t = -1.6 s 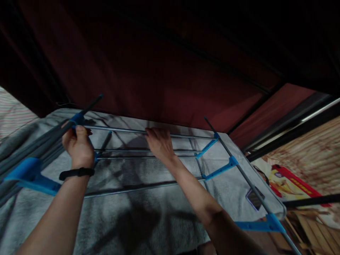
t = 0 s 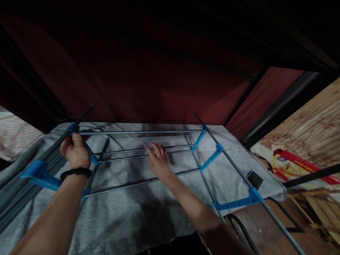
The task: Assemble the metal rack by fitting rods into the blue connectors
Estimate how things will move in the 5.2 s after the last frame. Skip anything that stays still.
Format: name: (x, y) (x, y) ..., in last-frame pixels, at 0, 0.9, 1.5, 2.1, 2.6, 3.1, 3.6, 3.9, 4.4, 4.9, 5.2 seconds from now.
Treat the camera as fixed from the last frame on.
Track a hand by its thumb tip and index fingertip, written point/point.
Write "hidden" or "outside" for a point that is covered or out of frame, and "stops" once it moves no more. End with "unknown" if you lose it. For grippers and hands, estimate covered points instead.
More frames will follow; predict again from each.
metal rack frame with blue connectors: (148, 181) (150, 182) (150, 180) (145, 183) (148, 183) (149, 180) (160, 177) stops
gray metal rod: (146, 132) (146, 132) (148, 132) (152, 134) (155, 133) (145, 133) (147, 133) (144, 133) stops
right hand: (151, 157)/(145, 148) (187, 166)/(186, 157) (176, 135)/(176, 130) (171, 135)/(175, 135) (172, 135)/(175, 135) (177, 136)/(175, 132) (200, 133)/(201, 129) (200, 130)/(200, 129) stops

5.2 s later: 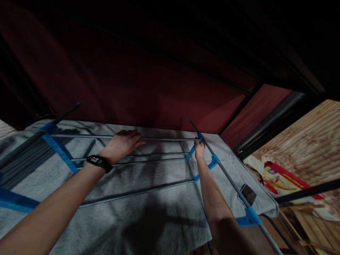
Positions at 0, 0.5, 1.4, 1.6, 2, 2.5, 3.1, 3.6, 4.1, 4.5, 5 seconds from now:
gray metal rod: (135, 138) (138, 137) (139, 137) (136, 138) (140, 139) (141, 139) (145, 137) stops
left hand: (144, 141)/(141, 140) (144, 140)/(139, 140) (141, 140)/(145, 140) (142, 140)/(144, 141) (140, 141)/(134, 139) (133, 144)/(131, 138) (77, 167)/(76, 164) (85, 164)/(82, 161) (82, 165)/(74, 163) (123, 147)/(125, 136) outside
right hand: (196, 139)/(195, 140) (196, 140)/(196, 139) (197, 140)/(196, 141) (196, 140)/(196, 142) (196, 141)/(195, 144) (196, 141)/(195, 143) (196, 142)/(197, 142) (196, 140)/(196, 140) (194, 142)/(196, 141) (161, 197)/(164, 183) (152, 214)/(148, 205)

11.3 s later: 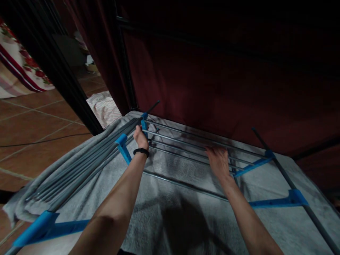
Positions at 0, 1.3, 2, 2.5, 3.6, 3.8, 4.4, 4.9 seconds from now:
metal rack frame with blue connectors: (183, 184) (175, 181) (173, 180) (175, 180) (181, 181) (183, 181) (183, 181) (185, 184)
gray metal rod: (194, 145) (187, 145) (189, 145) (186, 144) (190, 143) (191, 144) stops
left hand: (137, 126)/(146, 128) (136, 121)/(147, 128) (137, 122)/(147, 129) (136, 121)/(148, 127) (138, 127)/(144, 129) (151, 139)/(146, 132) (175, 142)/(176, 139) (179, 143)/(174, 141)
right hand: (208, 153)/(205, 149) (155, 138)/(146, 130) (158, 137)/(148, 130) (155, 137)/(148, 131) (192, 147)/(189, 139) (204, 152)/(200, 144) (246, 174)/(250, 167) (250, 164)/(254, 164)

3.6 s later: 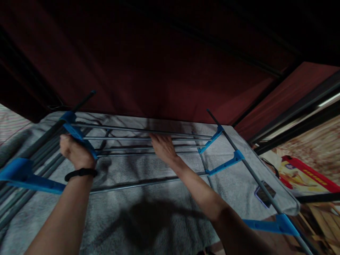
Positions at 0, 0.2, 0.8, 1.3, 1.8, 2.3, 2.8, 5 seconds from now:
metal rack frame with blue connectors: (151, 181) (154, 181) (154, 181) (158, 182) (159, 182) (154, 183) (152, 182) (150, 183)
gray metal rod: (151, 139) (153, 139) (154, 139) (155, 141) (157, 140) (155, 140) (155, 141) (138, 194)
left hand: (64, 139)/(79, 138) (94, 150)/(82, 143) (134, 143)/(134, 139) (138, 143)/(132, 142) (141, 141)/(132, 143) (140, 141)/(129, 144) (139, 143)/(129, 143) (122, 206)/(125, 200)
right hand: (155, 143)/(150, 135) (168, 144)/(163, 136) (206, 151)/(208, 144) (208, 141)/(211, 140) (208, 141)/(211, 141) (209, 141)/(211, 140) (207, 139)/(207, 139) (198, 174)/(199, 175)

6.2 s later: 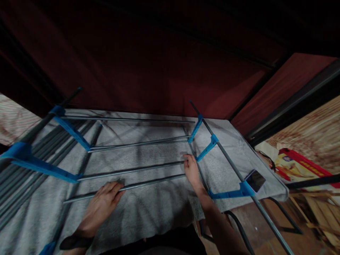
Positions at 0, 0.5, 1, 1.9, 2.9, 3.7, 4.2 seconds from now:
left hand: (123, 191)/(124, 187) (124, 190)/(125, 186) (124, 189)/(126, 187) (121, 176)/(122, 172) (128, 146)/(129, 145) (102, 153)/(92, 150) (94, 152)/(95, 153)
right hand: (187, 162)/(183, 157) (172, 141)/(168, 140) (170, 140)/(169, 140) (170, 142)/(169, 141) (169, 146)/(168, 143) (163, 148)/(161, 146) (152, 149)/(150, 148)

